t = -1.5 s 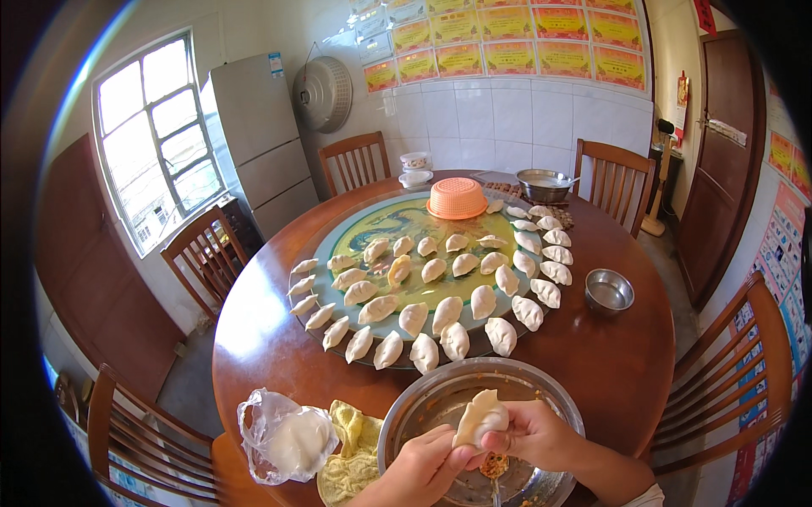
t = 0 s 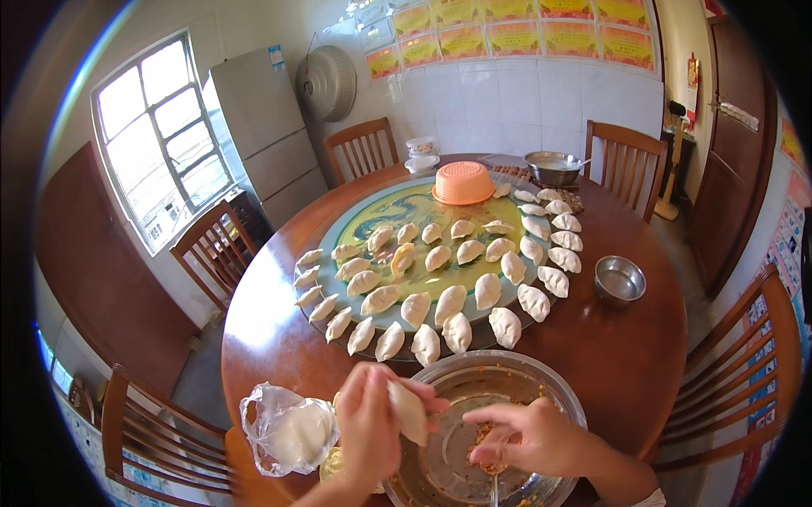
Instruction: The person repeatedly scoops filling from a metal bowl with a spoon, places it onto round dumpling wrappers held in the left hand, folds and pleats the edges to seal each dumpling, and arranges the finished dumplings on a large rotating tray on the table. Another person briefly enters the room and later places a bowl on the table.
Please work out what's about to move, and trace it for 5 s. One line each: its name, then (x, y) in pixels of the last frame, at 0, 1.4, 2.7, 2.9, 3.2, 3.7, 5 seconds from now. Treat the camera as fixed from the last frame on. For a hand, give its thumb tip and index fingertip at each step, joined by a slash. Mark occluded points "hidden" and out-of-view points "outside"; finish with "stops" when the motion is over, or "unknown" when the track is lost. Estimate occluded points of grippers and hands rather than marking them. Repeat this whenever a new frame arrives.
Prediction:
pleated white dumpling: (407, 412) (383, 255) stops
round dumpling wrapper: hidden hidden (270, 490) (335, 486) (403, 437) (392, 413) (360, 414)
metal spoon: (495, 488) (495, 488) (495, 488) (495, 488) (495, 488) (501, 499) (530, 486)
left hand: (385, 374)/(399, 381) (298, 294)/(293, 291) (265, 477)/(264, 429) (309, 473)/(324, 423) (341, 421)/(348, 393) (370, 390)/(412, 375) (331, 390)/(371, 367)
right hand: (472, 451)/(476, 429) (534, 367)/(535, 364) (428, 462)/(424, 435) (368, 485)/(355, 456) (400, 435)/(402, 426) outside (585, 475)/(570, 480)

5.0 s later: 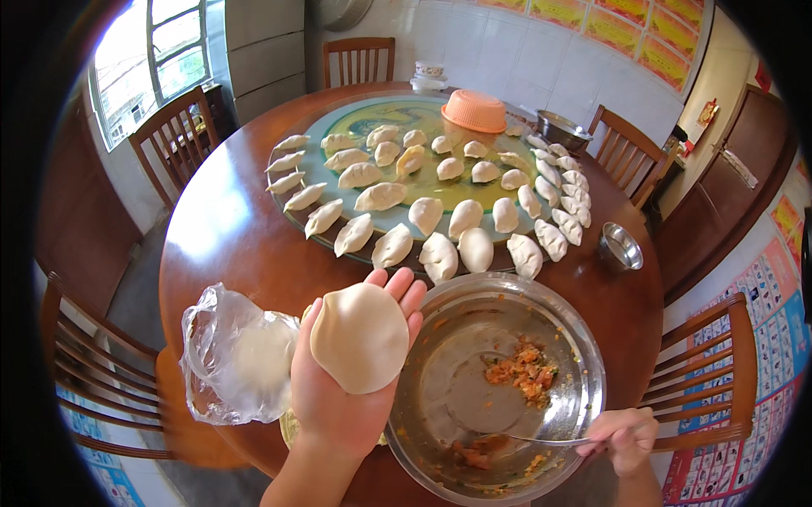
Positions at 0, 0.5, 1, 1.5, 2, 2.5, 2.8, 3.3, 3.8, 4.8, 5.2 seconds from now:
round dumpling wrapper: (359, 337) (382, 351) (354, 344) (410, 368) (413, 372) (415, 372) (407, 368) (190, 427) (291, 436) (393, 449) (484, 424)
metal spoon: (533, 441) (506, 399) (519, 331) (493, 423) (491, 410) (488, 424) (543, 387) (512, 482) stops
left hand: (322, 298)/(381, 270) (339, 312)/(403, 283) (326, 309)/(366, 281) (388, 329)/(434, 303) (391, 331)/(435, 306) (390, 333)/(434, 309) (373, 326)/(416, 301) (169, 399)/(171, 356) (261, 417)/(274, 413) (347, 401)/(393, 358) (445, 375)/(492, 318)
right hand: (618, 426)/(593, 433) (563, 362)/(545, 374) (615, 304)/(588, 311) (592, 469)/(578, 473) (577, 470)/(566, 468) (589, 468)/(573, 466) (646, 433)/(634, 417) outside (589, 471)/(585, 458) (629, 241)/(628, 239) outside/(538, 491)

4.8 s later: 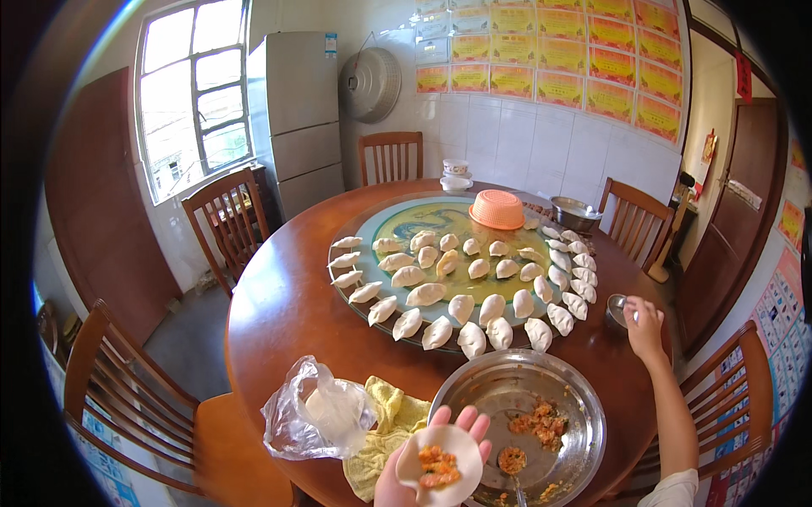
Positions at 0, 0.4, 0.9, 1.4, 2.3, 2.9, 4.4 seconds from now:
round dumpling wrapper: (439, 465) (502, 439) (505, 446) (524, 453) (532, 457) (560, 427) (553, 409)
left hand: (409, 432)/(442, 404) (476, 405)/(506, 374) (478, 410)/(510, 380) (505, 423)/(537, 392) (514, 431)/(553, 425) (542, 443)/(550, 421) (529, 412)/(533, 400)
right hand: (627, 307)/(627, 305) outside/(540, 483) outside/(547, 492) (560, 472)/(551, 474) (545, 438)/(549, 429) (565, 417)/(572, 409) (548, 414)/(542, 405)

